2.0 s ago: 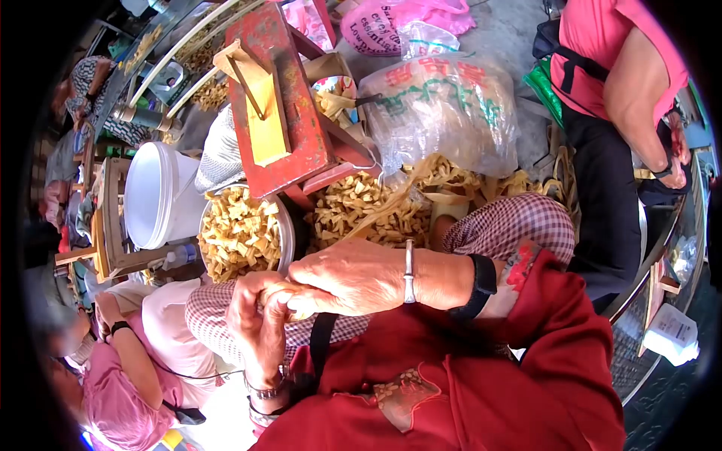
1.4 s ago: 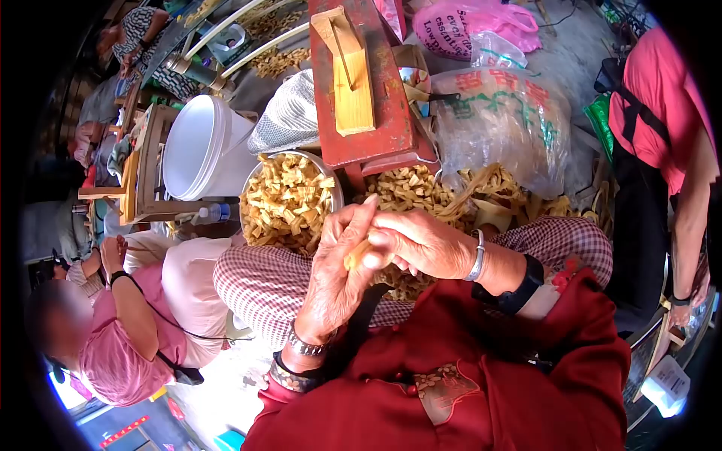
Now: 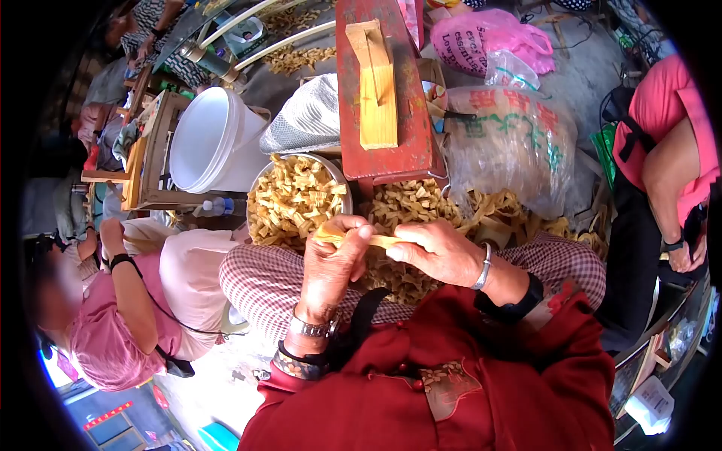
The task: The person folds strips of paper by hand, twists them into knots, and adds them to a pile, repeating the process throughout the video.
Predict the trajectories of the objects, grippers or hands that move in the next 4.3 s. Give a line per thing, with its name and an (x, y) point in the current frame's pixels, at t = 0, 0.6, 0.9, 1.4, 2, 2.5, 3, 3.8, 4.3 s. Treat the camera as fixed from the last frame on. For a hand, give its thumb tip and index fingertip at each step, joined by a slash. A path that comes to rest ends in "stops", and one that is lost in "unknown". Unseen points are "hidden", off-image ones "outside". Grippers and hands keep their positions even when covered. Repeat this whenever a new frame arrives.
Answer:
long tan paper strip: (378, 240) (378, 75) (395, 103) (435, 240) (450, 217) (463, 216) (384, 269) (372, 254) (376, 241)
left hand: (362, 227)/(366, 229) (336, 65)/(340, 74) (334, 92)/(329, 105) (403, 227)/(428, 258) (366, 287)/(374, 280) (368, 284)/(356, 267) (401, 270)/(391, 218) (318, 235)/(362, 242) (336, 224)/(370, 218)
right hand: (391, 251)/(405, 251) (417, 74)/(440, 88) (420, 109)/(424, 114) (349, 338)/(355, 328) (376, 254)/(381, 250) (384, 279)/(391, 272) (390, 242)/(388, 231) (392, 253)/(392, 251) (395, 244)/(407, 250)

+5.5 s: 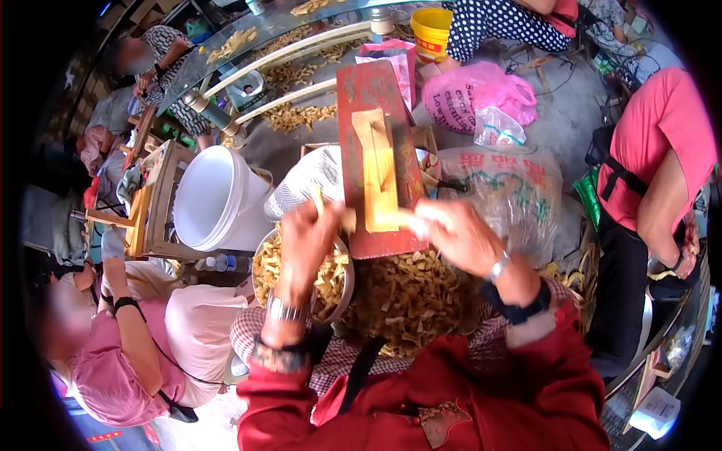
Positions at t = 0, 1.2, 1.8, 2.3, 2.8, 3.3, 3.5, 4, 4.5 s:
long tan paper strip: (393, 218) (439, 318) (445, 333) (457, 332) (462, 338) (387, 378) (394, 360) (396, 345) (386, 327)
left hand: (340, 205)/(345, 218) (411, 234)/(367, 209) (432, 320)/(447, 340) (415, 365)/(416, 367) (384, 405)/(372, 396) (376, 374)/(367, 351) (389, 358)/(380, 325) (365, 338)/(395, 323) (309, 321)/(349, 333)
right hand: (411, 225)/(426, 229) (374, 393)/(383, 377) (385, 422)/(378, 408) (411, 427)/(413, 414) (396, 380)/(401, 377) (388, 369)/(391, 355) (395, 345)/(390, 339) (401, 317)/(391, 307) (433, 294)/(432, 303)

